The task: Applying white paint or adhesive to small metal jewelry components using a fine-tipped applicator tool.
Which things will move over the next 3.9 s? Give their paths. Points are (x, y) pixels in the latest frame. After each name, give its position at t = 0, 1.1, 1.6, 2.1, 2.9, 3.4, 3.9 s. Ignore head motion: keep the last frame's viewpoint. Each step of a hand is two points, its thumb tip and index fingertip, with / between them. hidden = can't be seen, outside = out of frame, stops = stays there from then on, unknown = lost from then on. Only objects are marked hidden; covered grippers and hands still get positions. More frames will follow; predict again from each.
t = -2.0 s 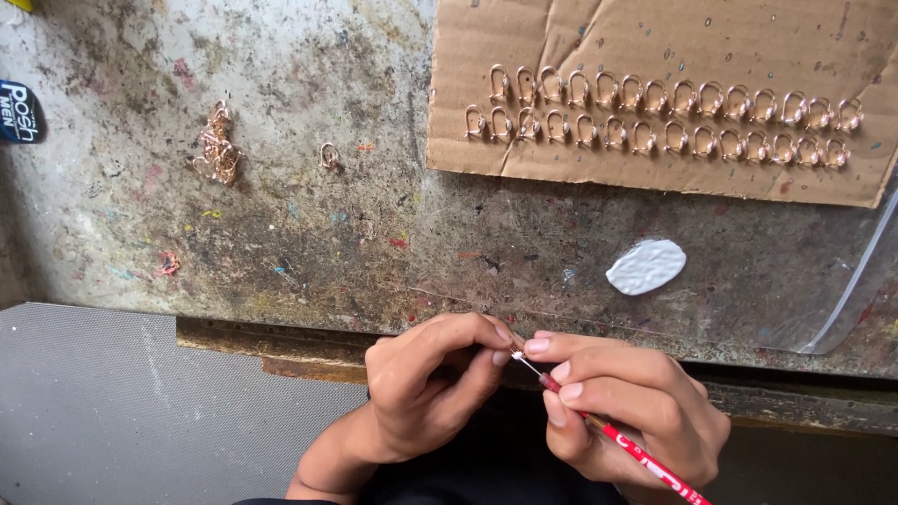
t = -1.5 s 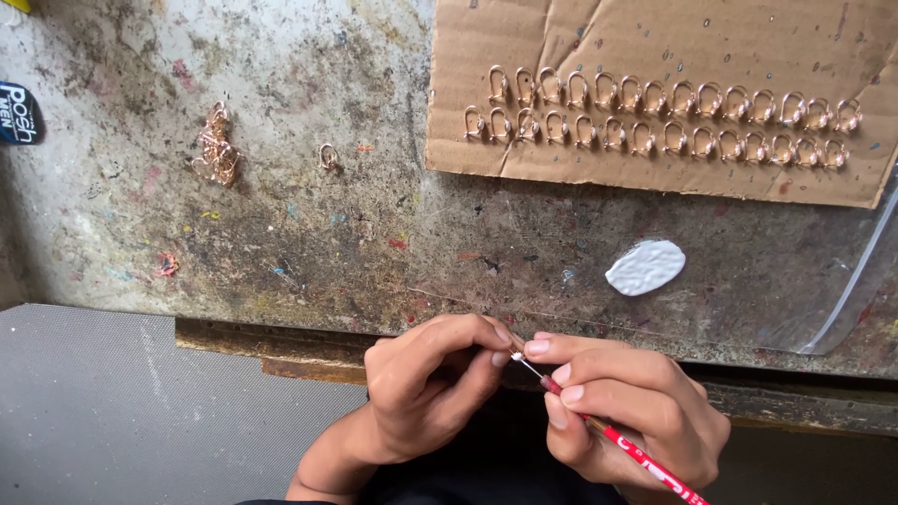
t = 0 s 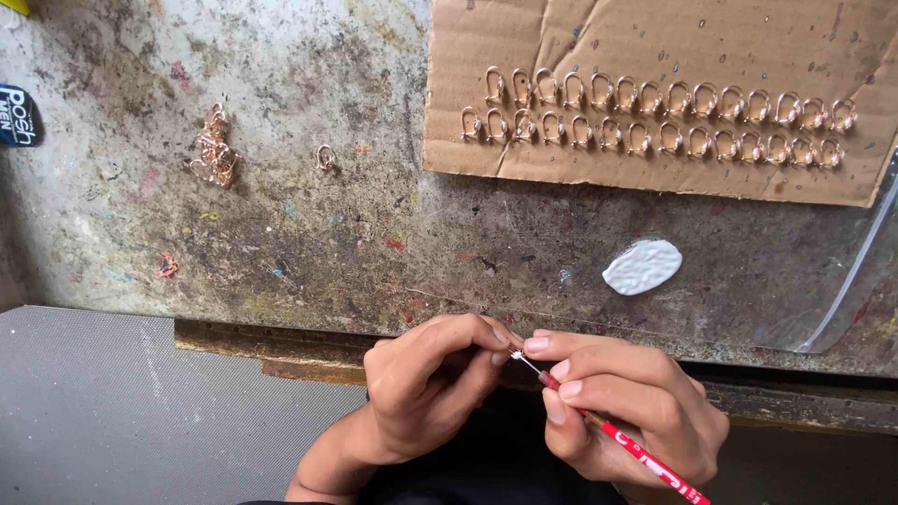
red fine-tipped applicator: (613, 433) (611, 425) (656, 462) (719, 480) (737, 498) (740, 500) (745, 500)
rose-gold clip with white dab: (514, 352) (514, 354) (515, 366) (628, 273) (885, 65) (882, 77) (886, 79)
left hand: (500, 346)/(495, 340) (500, 347)/(497, 342) (497, 356)/(503, 351) (485, 341)/(501, 354) (863, 9)/(840, 53) (852, 25)/(840, 49) (848, 9)/(824, 58)
right hand: (551, 388)/(573, 390) (546, 383)/(568, 383) (602, 421)/(629, 427) (669, 435)/(687, 435) (687, 451)/(698, 453) (686, 451)/(701, 458) (696, 456)/(703, 457)

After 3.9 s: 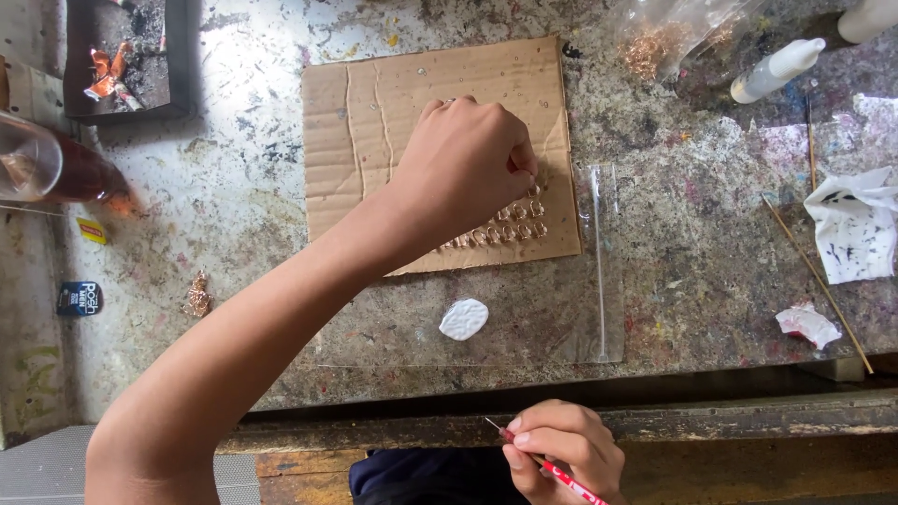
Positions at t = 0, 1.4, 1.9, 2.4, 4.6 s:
left hand: (510, 162)/(515, 184) (239, 315)/(216, 296) (244, 303)/(240, 305) (234, 262)/(232, 227) (252, 397)/(252, 402)
right hand: (511, 440)/(518, 441) (510, 431)/(531, 426) (510, 423)/(535, 419) (512, 421)/(533, 423) unknown

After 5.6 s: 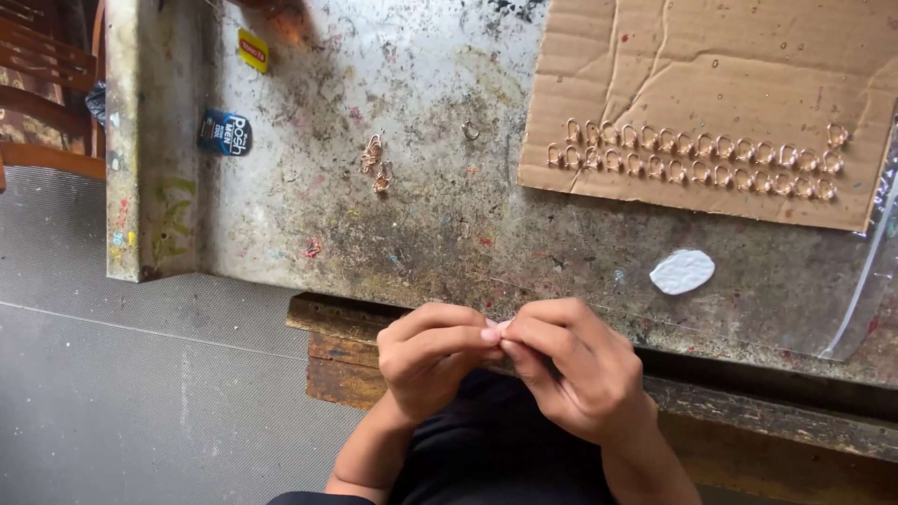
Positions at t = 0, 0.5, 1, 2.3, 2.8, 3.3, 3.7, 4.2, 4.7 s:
rose-gold U-shaped clip: (498, 331) (492, 355) (492, 351) (461, 241) stops
tangled pair of rose-gold clips: (382, 180) (382, 180) (382, 180) (382, 180) (390, 202) (396, 222) (407, 236) (400, 239) (366, 215)
left hand: (496, 346)/(493, 335) (505, 363)/(486, 351) (498, 354)/(483, 350) (381, 209)/(351, 184) (379, 204)/(381, 208) (387, 214)/(383, 210) (399, 223)/(412, 215) (395, 233)/(395, 228) (352, 212)/(356, 211)
right hand: (511, 342)/(510, 329) (505, 357)/(507, 352) (508, 357)/(505, 354) (489, 309)/(493, 295) (505, 377)/(500, 364) stops

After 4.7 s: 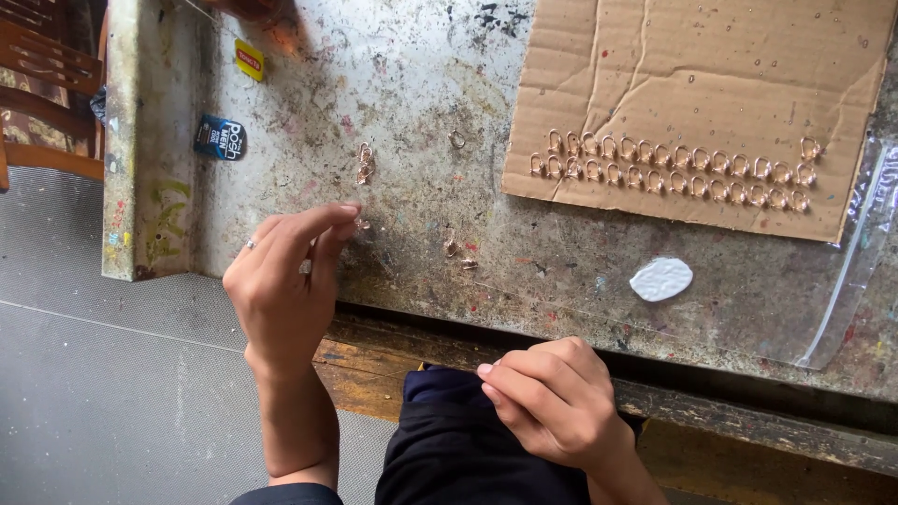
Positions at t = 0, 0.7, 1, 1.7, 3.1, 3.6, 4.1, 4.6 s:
tangled pair of rose-gold clips: (359, 220) (444, 293) (483, 327) (506, 365) (505, 348) (499, 339) (451, 256) (471, 249)
left hand: (344, 218)/(348, 217) (407, 280)/(397, 281) (481, 344)/(468, 334) (502, 367)/(497, 360) (498, 353)/(493, 343) (492, 340)/(484, 334) (433, 265)/(437, 264) (362, 236)/(362, 230)
right hand: (490, 382)/(486, 373) (495, 377)/(506, 367) (489, 356)/(493, 344) (516, 362)/(523, 358) (515, 361)/(520, 351) (511, 350)/(509, 335) (470, 266)/(458, 262) (494, 342)/(491, 336)

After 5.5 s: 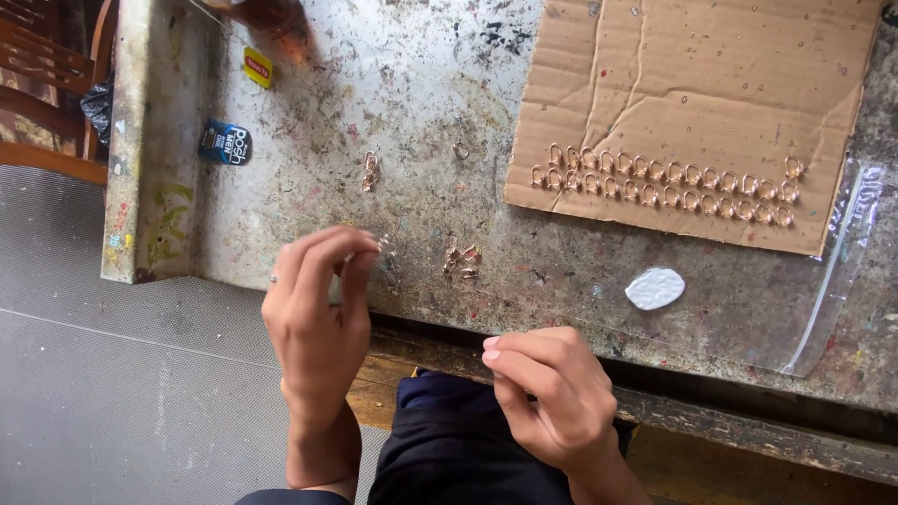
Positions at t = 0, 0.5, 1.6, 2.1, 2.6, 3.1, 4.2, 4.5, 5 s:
tangled pair of rose-gold clips: (382, 247) (502, 338) (525, 366) (529, 364) (525, 361) (534, 356) (528, 362) (529, 367) (530, 359)
left hand: (369, 249)/(371, 245) (485, 334)/(492, 324) (511, 365)/(521, 350) (521, 371)/(519, 365) (516, 369)/(514, 351) (523, 364)/(519, 350) (517, 361)/(513, 353) (520, 368)/(517, 360) (527, 362)/(520, 350)
right hand: (496, 362)/(492, 357) (502, 352)/(517, 340) (528, 369)/(530, 363) (531, 370)/(539, 365) (530, 370)/(537, 349) (540, 366)/(554, 360) (538, 368)/(544, 368) (541, 365)/(546, 363) (538, 363)/(542, 358)

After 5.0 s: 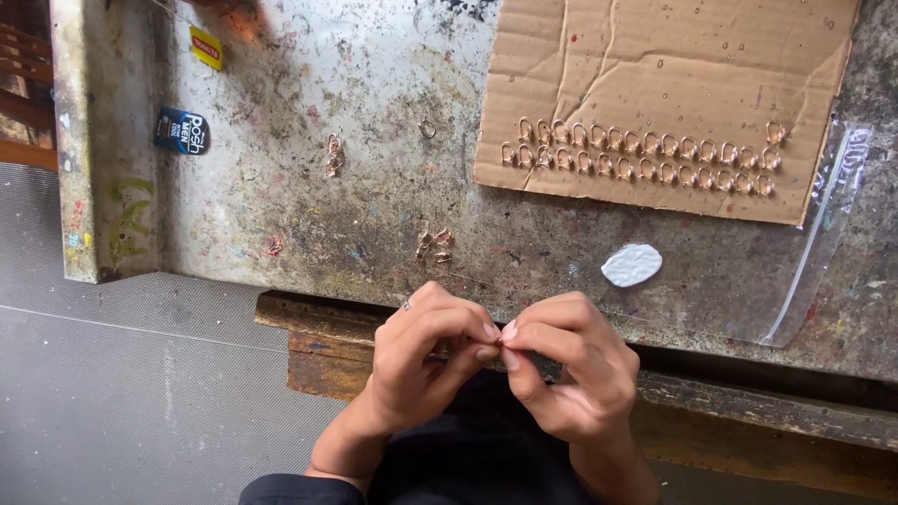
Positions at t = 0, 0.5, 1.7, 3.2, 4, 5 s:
tangled pair of rose-gold clips: (500, 341) (498, 337) (413, 251) (413, 251) (413, 251) hidden
small tangle of rose-gold clips: (333, 156) (333, 156) (333, 156) (496, 329) (494, 331) (421, 243)
left hand: (494, 345)/(487, 334) (492, 342)/(485, 331) (338, 188)/(311, 170) (489, 332)/(485, 330) (483, 333)/(479, 334) (385, 252)/(392, 243)
right hand: (506, 346)/(510, 340) (505, 344)/(510, 337) (465, 354)/(464, 337) (500, 334)/(506, 329) (506, 330)/(504, 328) (452, 275)/(427, 260)

